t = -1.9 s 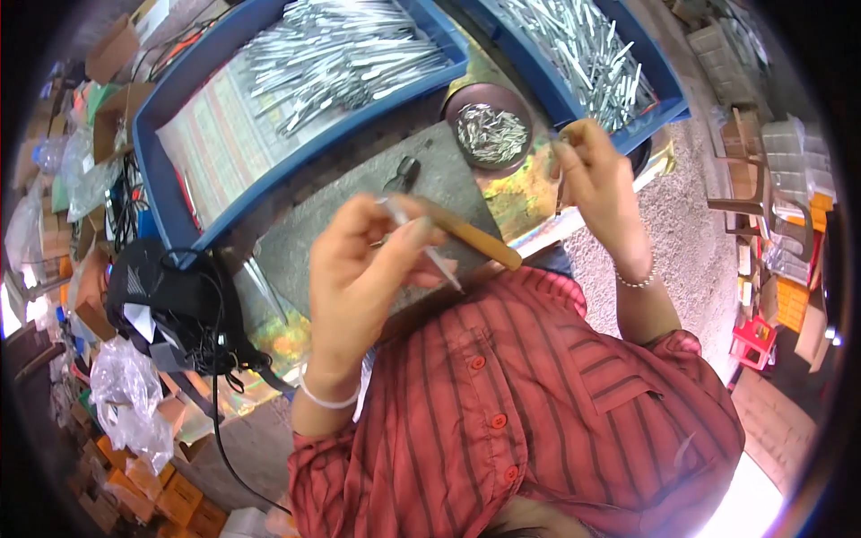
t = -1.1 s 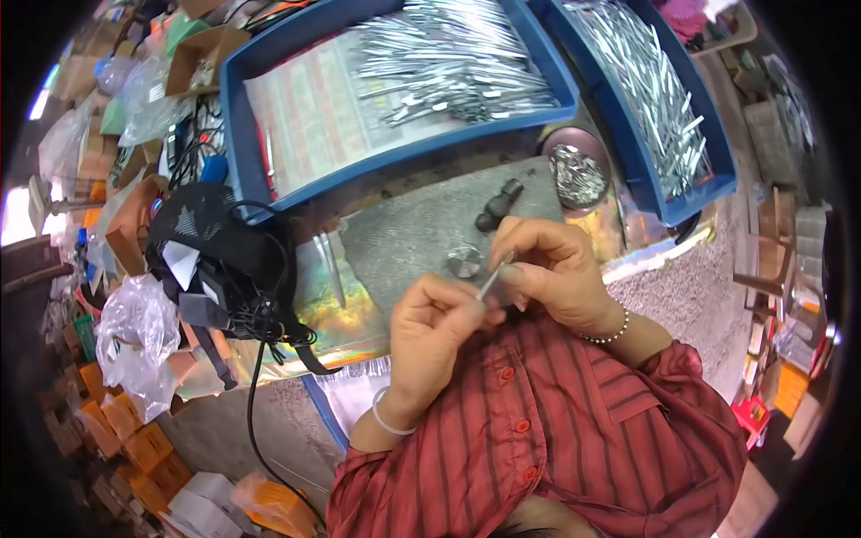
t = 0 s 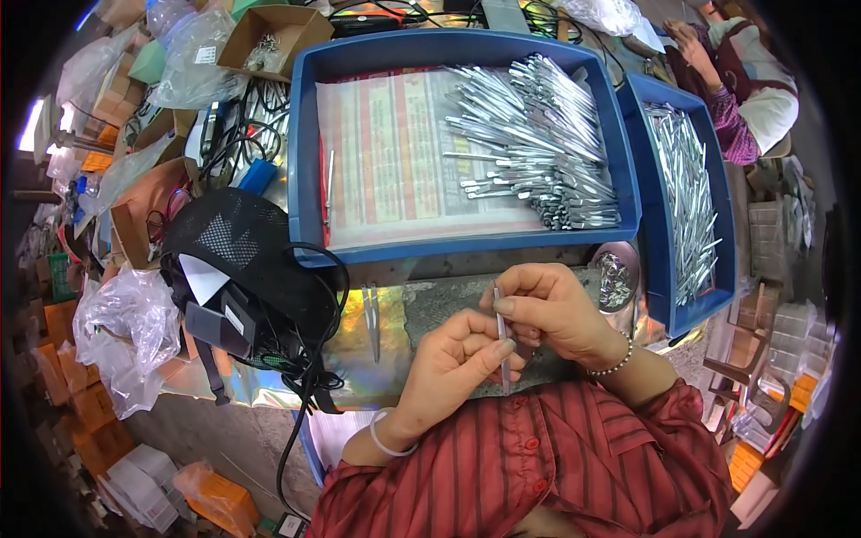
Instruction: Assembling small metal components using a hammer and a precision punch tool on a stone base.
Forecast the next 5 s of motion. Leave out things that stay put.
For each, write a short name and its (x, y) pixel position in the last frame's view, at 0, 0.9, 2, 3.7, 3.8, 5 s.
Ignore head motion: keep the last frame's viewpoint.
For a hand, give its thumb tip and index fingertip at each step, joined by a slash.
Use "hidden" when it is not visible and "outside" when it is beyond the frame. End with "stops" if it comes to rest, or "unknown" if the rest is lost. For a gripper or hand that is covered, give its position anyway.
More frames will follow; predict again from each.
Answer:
slim silver metal rod: (502, 339) (510, 348) (549, 358) (528, 381) (527, 384) (365, 325)
left hand: (501, 345)/(503, 335) (506, 354)/(507, 345) (526, 363)/(532, 357) (520, 385)/(517, 374) (519, 386)/(516, 375) (373, 310)/(358, 297)
right hand: (499, 306)/(489, 304) (502, 313)/(495, 314) (533, 331)/(527, 330) (520, 350)/(515, 349) (519, 352)/(514, 351) (566, 365)/(566, 352)

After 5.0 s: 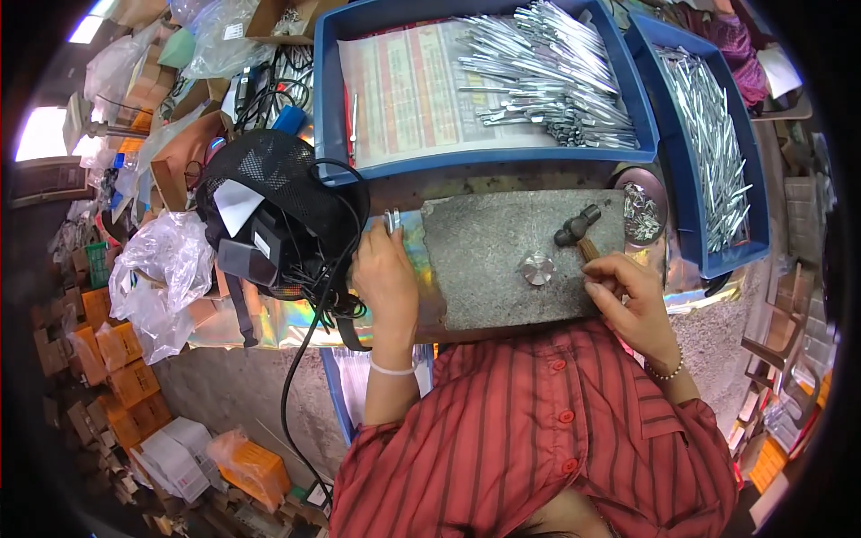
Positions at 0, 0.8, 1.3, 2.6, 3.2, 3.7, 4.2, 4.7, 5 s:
ball-peen hammer with wooden handle: (595, 258) (595, 258) (599, 261) (651, 208) (679, 216) (618, 258) (606, 264) (597, 267) (590, 265)
slim silver metal rod: hidden hidden hidden (472, 269) (485, 268) (507, 274) (517, 266) (505, 279) (506, 275)
left hand: (399, 235)/(384, 223) (406, 255)/(395, 234) (475, 89)/(470, 81) (486, 269)/(490, 256) (509, 283)/(508, 274) (534, 283)/(540, 274) (529, 276)/(543, 272) (540, 294)/(541, 284) (521, 286)/(530, 281)
right hand: (594, 288)/(593, 273) (609, 279)/(612, 245) (611, 280)/(614, 251) (654, 213)/(663, 213) (666, 219)/(665, 216) (603, 282)/(597, 271) (582, 302)/(578, 279) (570, 302)/(574, 277) (579, 284)/(562, 270)

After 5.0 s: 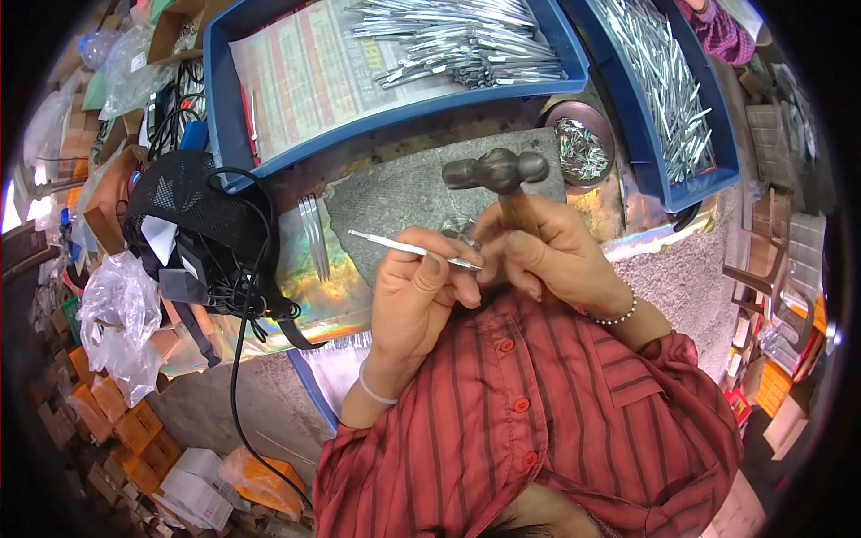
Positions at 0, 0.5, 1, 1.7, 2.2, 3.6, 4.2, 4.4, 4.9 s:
ball-peen hammer with wooden handle: (519, 218) (539, 219) (539, 220) (538, 223) (538, 279) (766, 421) (653, 348) (563, 234) (548, 230)
slim silver metal rod: (414, 250) (388, 240) (406, 251) (464, 278) (470, 246) (479, 248) (421, 263) (331, 277) (394, 227)
left hand: (433, 259)/(446, 250) (433, 241)/(433, 235) (443, 246)/(443, 240) (458, 256)/(467, 245) (458, 254)/(469, 246) (460, 250)/(470, 245) (457, 267)/(460, 261) (359, 283)/(383, 274) (422, 238)/(421, 208)
right hand: (502, 245)/(483, 231) (518, 241)/(513, 217) (516, 243)/(511, 220) (514, 249)/(510, 222) (522, 294)/(509, 254) (647, 473)/(629, 462) (627, 340)/(646, 276) (573, 254)/(569, 211) (625, 185)/(632, 158)

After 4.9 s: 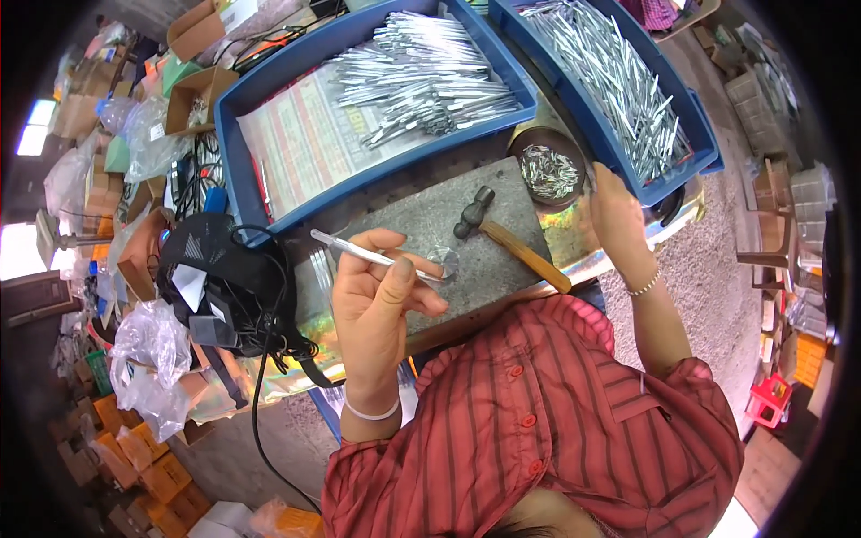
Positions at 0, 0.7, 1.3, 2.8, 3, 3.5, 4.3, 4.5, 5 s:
slim silver metal rod: (377, 257) (481, 275) (492, 275) (511, 273) (517, 271) (437, 261) (460, 310) (455, 312) (442, 300)
thin flat steel tool: (593, 195) (567, 276) (499, 265) (520, 270) (524, 269) (598, 200) (591, 215) stops
left hand: (399, 263)/(398, 241) (481, 279)/(488, 265) (486, 295)/(488, 278) (525, 244)/(511, 256) (530, 241)/(515, 253) (430, 254)/(425, 246) (462, 324)/(455, 307) (459, 324)/(452, 314) (444, 305)/(442, 302)
right hand: (599, 194)/(599, 166) (572, 257)/(568, 254) (493, 275)/(495, 254) (509, 205)/(516, 212) (516, 203)/(521, 213) (597, 199)/(602, 184) (454, 283)/(459, 279) (438, 283)/(445, 279) (422, 267)/(430, 268)

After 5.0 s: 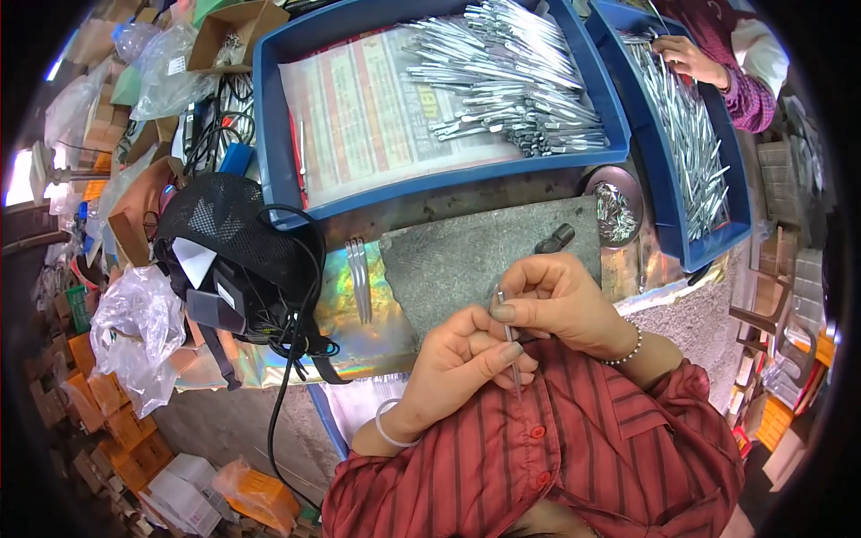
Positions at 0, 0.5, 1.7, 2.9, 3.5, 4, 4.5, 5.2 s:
slim silver metal rod: (511, 343) (509, 342) (515, 347) (495, 338) (344, 321) hidden hidden hidden
left hand: (509, 346)/(504, 339) (519, 355)/(502, 329) (515, 347)/(517, 337) (468, 366)/(473, 334) (357, 324)/(346, 299) (373, 265)/(354, 250) (423, 224)/(414, 206) (405, 88)/(394, 83)
right hand: (503, 310)/(507, 308) (513, 299)/(501, 299) (505, 315)/(511, 307) (507, 320)/(511, 318) (568, 310)/(564, 293) (584, 302)/(592, 274) (594, 296)/(593, 265) (586, 288)/(588, 262)

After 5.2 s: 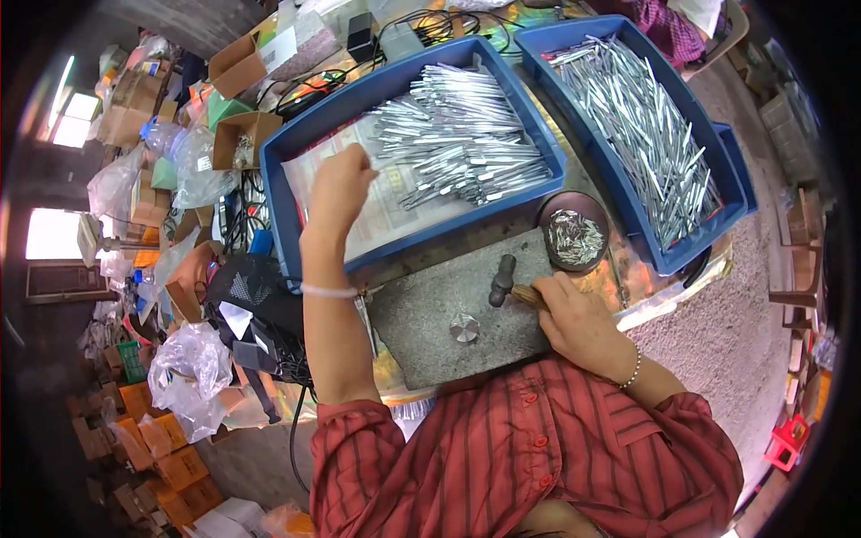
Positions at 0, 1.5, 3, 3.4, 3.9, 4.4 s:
ball-peen hammer with wooden handle: (535, 299) (602, 234) (513, 348) (528, 290) (534, 300) (530, 304)
slim silver metal rod: (381, 169) (385, 329) (448, 334) (402, 337) (419, 338) (422, 342)
left hand: (371, 172)/(362, 170) (416, 327)/(418, 319) (453, 334)/(465, 326) (414, 340)/(418, 330) (451, 336)/(451, 332) (453, 338)/(452, 334)
right hand: (549, 313)/(544, 289) (577, 254)/(578, 238) (492, 345)/(492, 327) (525, 317)/(518, 279) (521, 321)/(516, 296) (520, 325)/(514, 300)

